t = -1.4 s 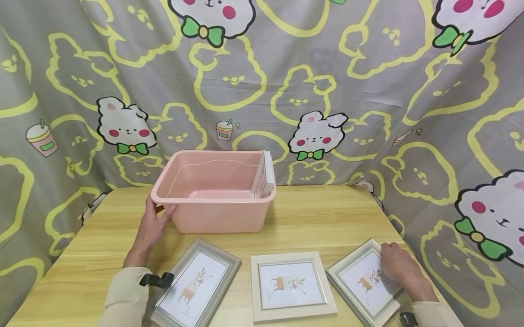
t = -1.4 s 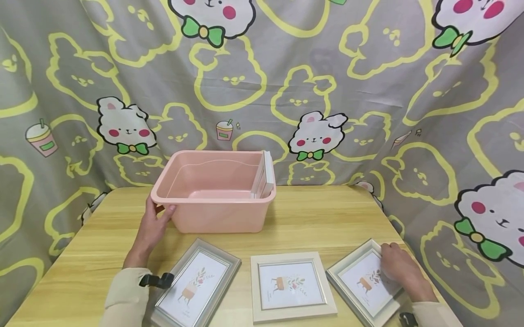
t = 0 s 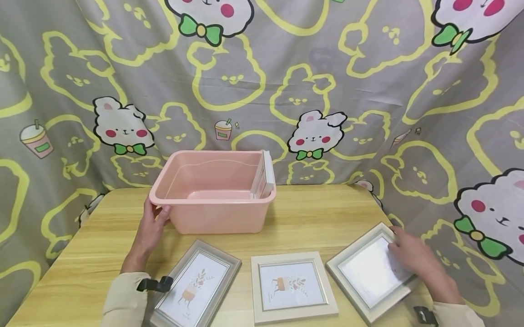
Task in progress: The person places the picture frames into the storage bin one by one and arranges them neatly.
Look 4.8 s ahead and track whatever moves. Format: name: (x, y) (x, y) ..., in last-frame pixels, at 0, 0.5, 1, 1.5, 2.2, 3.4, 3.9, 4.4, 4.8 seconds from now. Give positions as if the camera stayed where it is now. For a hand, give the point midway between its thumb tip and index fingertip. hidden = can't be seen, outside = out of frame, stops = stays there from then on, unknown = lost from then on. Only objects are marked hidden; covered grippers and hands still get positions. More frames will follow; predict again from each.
cream picture frame with blue-grey sides: (375, 272) (374, 268) (377, 264) (379, 260) (381, 254) (380, 251) (376, 250) (374, 249) (366, 241)
right hand: (396, 236) (397, 233) (401, 232) (401, 229) (403, 226) (395, 218) (388, 219) (385, 216) (380, 209)

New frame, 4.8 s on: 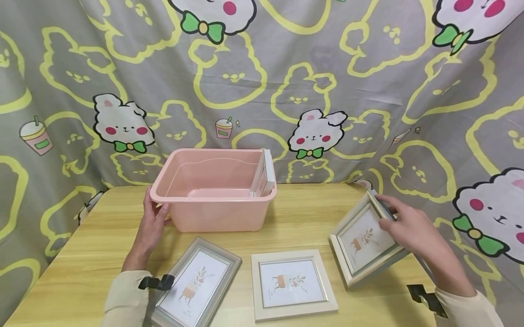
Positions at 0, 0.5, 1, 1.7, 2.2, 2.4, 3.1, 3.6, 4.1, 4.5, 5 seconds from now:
cream picture frame with blue-grey sides: (367, 239) (358, 222) (351, 211) (340, 196) (333, 187) (327, 184) (308, 172) (292, 166) (285, 164) (285, 162) (284, 157)
right hand: (380, 207) (380, 193) (379, 184) (376, 171) (372, 165) (366, 162) (346, 152) (331, 146) (320, 144) (318, 141) (313, 136)

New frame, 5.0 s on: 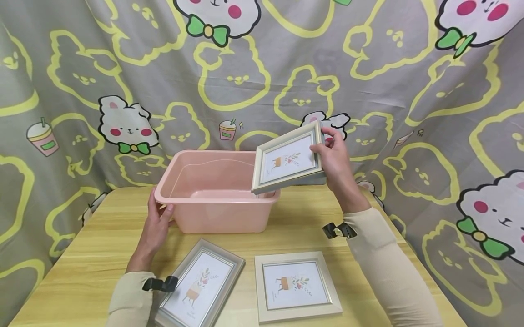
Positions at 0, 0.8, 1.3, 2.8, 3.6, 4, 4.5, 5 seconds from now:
cream picture frame with blue-grey sides: (288, 159) (280, 158) (272, 160) (258, 173) (257, 175) (255, 176) (254, 178) (251, 180)
right hand: (317, 137) (304, 133) (291, 134) (272, 145) (268, 146) (265, 149) (262, 153) (261, 158)

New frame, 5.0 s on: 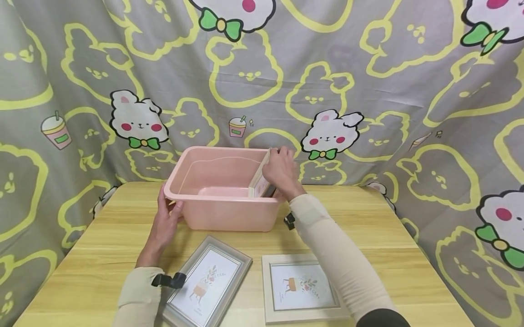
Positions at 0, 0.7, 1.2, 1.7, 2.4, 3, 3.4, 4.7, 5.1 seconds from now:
right hand: (271, 156) (268, 161) (267, 163) (269, 172) (278, 191) (287, 209) (295, 224) (329, 259) (331, 263)

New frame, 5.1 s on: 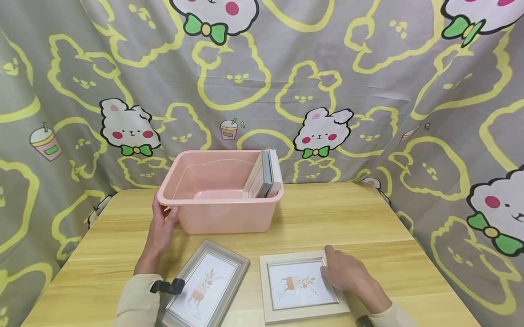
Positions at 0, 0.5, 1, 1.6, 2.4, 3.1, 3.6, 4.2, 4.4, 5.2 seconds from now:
cream wooden picture frame: (301, 284) (302, 284) (306, 283) (312, 278) (315, 274) (317, 269) (317, 267) (317, 266) stops
right hand: (327, 260) (329, 266) (333, 263) (338, 248) (339, 243) (338, 236) (337, 235) (334, 232) (334, 231) (329, 229)

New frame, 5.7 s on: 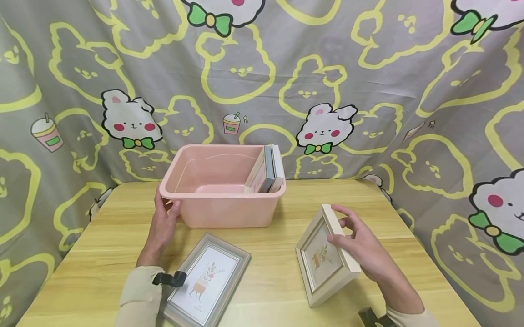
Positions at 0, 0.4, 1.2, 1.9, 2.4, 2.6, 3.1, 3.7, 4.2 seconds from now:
cream wooden picture frame: (323, 255) (324, 245) (319, 223) (308, 203) (295, 185) (292, 175) (286, 161) (279, 154) (273, 155)
right hand: (331, 222) (335, 211) (338, 185) (332, 160) (325, 143) (323, 136) (318, 125) (309, 122) (299, 126)

